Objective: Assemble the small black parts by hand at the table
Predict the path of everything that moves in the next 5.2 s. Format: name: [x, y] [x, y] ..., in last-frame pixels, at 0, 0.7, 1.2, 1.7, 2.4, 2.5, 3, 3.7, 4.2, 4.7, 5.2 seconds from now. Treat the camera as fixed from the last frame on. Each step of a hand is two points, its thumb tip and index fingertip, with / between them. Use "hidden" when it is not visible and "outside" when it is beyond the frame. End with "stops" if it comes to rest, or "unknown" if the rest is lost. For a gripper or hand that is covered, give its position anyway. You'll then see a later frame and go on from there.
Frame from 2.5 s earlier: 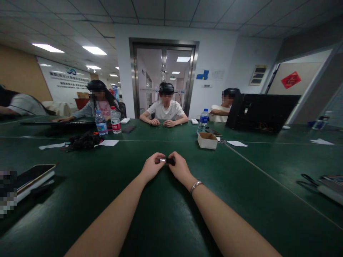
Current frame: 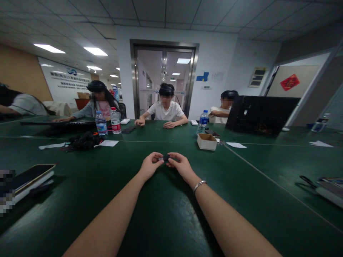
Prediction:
left hand: [164, 161]/[162, 157] [163, 158]/[161, 159] [161, 155]/[161, 162] [161, 158]/[161, 160] [161, 156]/[161, 162] [162, 158]/[162, 161] [162, 162]/[162, 159] [163, 157]/[162, 164] stops

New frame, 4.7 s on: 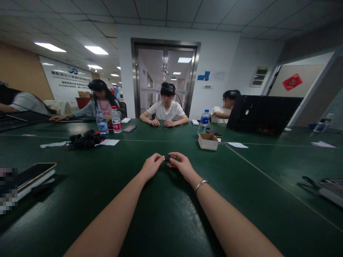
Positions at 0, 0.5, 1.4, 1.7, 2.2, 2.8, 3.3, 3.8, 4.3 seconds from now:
small black part with metal tip: [167, 158] [167, 158] [167, 158] [167, 158] [167, 159] [166, 163] [169, 163] [170, 165] [177, 161]
left hand: [163, 156]/[163, 162] [163, 156]/[162, 165] [164, 158]/[163, 162] [162, 155]/[162, 165] [164, 158]/[163, 161] [164, 157]/[162, 162] [166, 160]/[164, 163] [168, 161]/[164, 168] [157, 160]/[155, 166]
right hand: [169, 160]/[169, 155] [169, 160]/[169, 155] [170, 160]/[169, 155] [169, 160]/[169, 155] [168, 161]/[169, 156] [165, 169]/[164, 160] [165, 165]/[164, 163] [169, 167]/[166, 163] [175, 164]/[175, 158]

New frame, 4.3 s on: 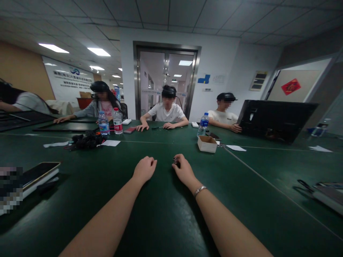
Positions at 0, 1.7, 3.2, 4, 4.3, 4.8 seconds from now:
small black part with metal tip: [176, 162] hidden hidden [254, 185] stops
small black part with metal tip: [48, 185] hidden [163, 165] [162, 162] [168, 161] [169, 162]
left hand: [157, 161]/[155, 167] [105, 172]/[108, 171] [167, 167]/[170, 165] [159, 152]/[164, 154] [159, 157]/[159, 153] [165, 159]/[164, 157]

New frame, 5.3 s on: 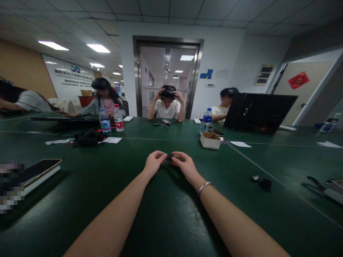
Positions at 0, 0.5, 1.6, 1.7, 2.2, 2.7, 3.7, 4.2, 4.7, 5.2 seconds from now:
left hand: [168, 155]/[166, 156] [168, 154]/[165, 155] [165, 152]/[165, 157] [166, 154]/[165, 155] [166, 153]/[164, 155] [164, 152]/[165, 158] [167, 157]/[165, 156] [167, 158]/[166, 158] [167, 155]/[166, 162] [167, 154]/[166, 163]

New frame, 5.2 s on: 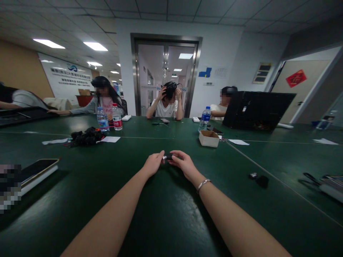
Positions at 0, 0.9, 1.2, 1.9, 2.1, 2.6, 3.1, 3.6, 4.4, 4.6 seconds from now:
small black part with metal tip: [260, 180] [260, 180] [260, 180] [260, 180] [260, 180] [260, 180] [260, 180] [260, 180] [260, 180] [239, 176]
small black part with metal tip: [168, 157] [169, 156] [169, 157] [169, 157] [169, 156] [169, 156] [167, 151] [131, 155] hidden hidden
left hand: [165, 152]/[165, 161] [165, 152]/[165, 162] [165, 153]/[165, 161] [165, 152]/[165, 161] [166, 153]/[165, 161] [166, 153]/[165, 160] [170, 153]/[169, 151] [132, 151]/[132, 159] unknown
right hand: [171, 157]/[171, 153] [171, 157]/[172, 153] [172, 157]/[172, 153] [172, 157]/[172, 153] [172, 157]/[172, 153] [172, 157]/[172, 153] [170, 156]/[168, 154] [169, 158]/[167, 157] [214, 159]/[212, 156] [241, 170]/[245, 164]

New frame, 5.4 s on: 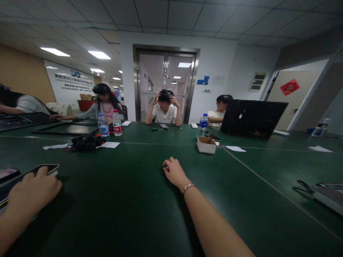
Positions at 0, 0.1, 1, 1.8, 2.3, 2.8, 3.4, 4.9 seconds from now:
small black part with metal tip: [167, 168] [165, 167] [169, 168] [170, 167] [169, 163] stops
left hand: [65, 183]/[53, 191] [62, 181]/[52, 185] [99, 129]/[74, 121] [165, 169]/[167, 164] [165, 164]/[164, 160] [162, 162]/[165, 161] [163, 159]/[162, 167] [166, 162]/[165, 161]
right hand: [166, 168]/[163, 167] [163, 168]/[161, 167] [166, 173]/[164, 165] [168, 171]/[170, 162] [169, 166]/[167, 160] [168, 163]/[167, 158] [170, 164]/[168, 158] [169, 161]/[169, 160]

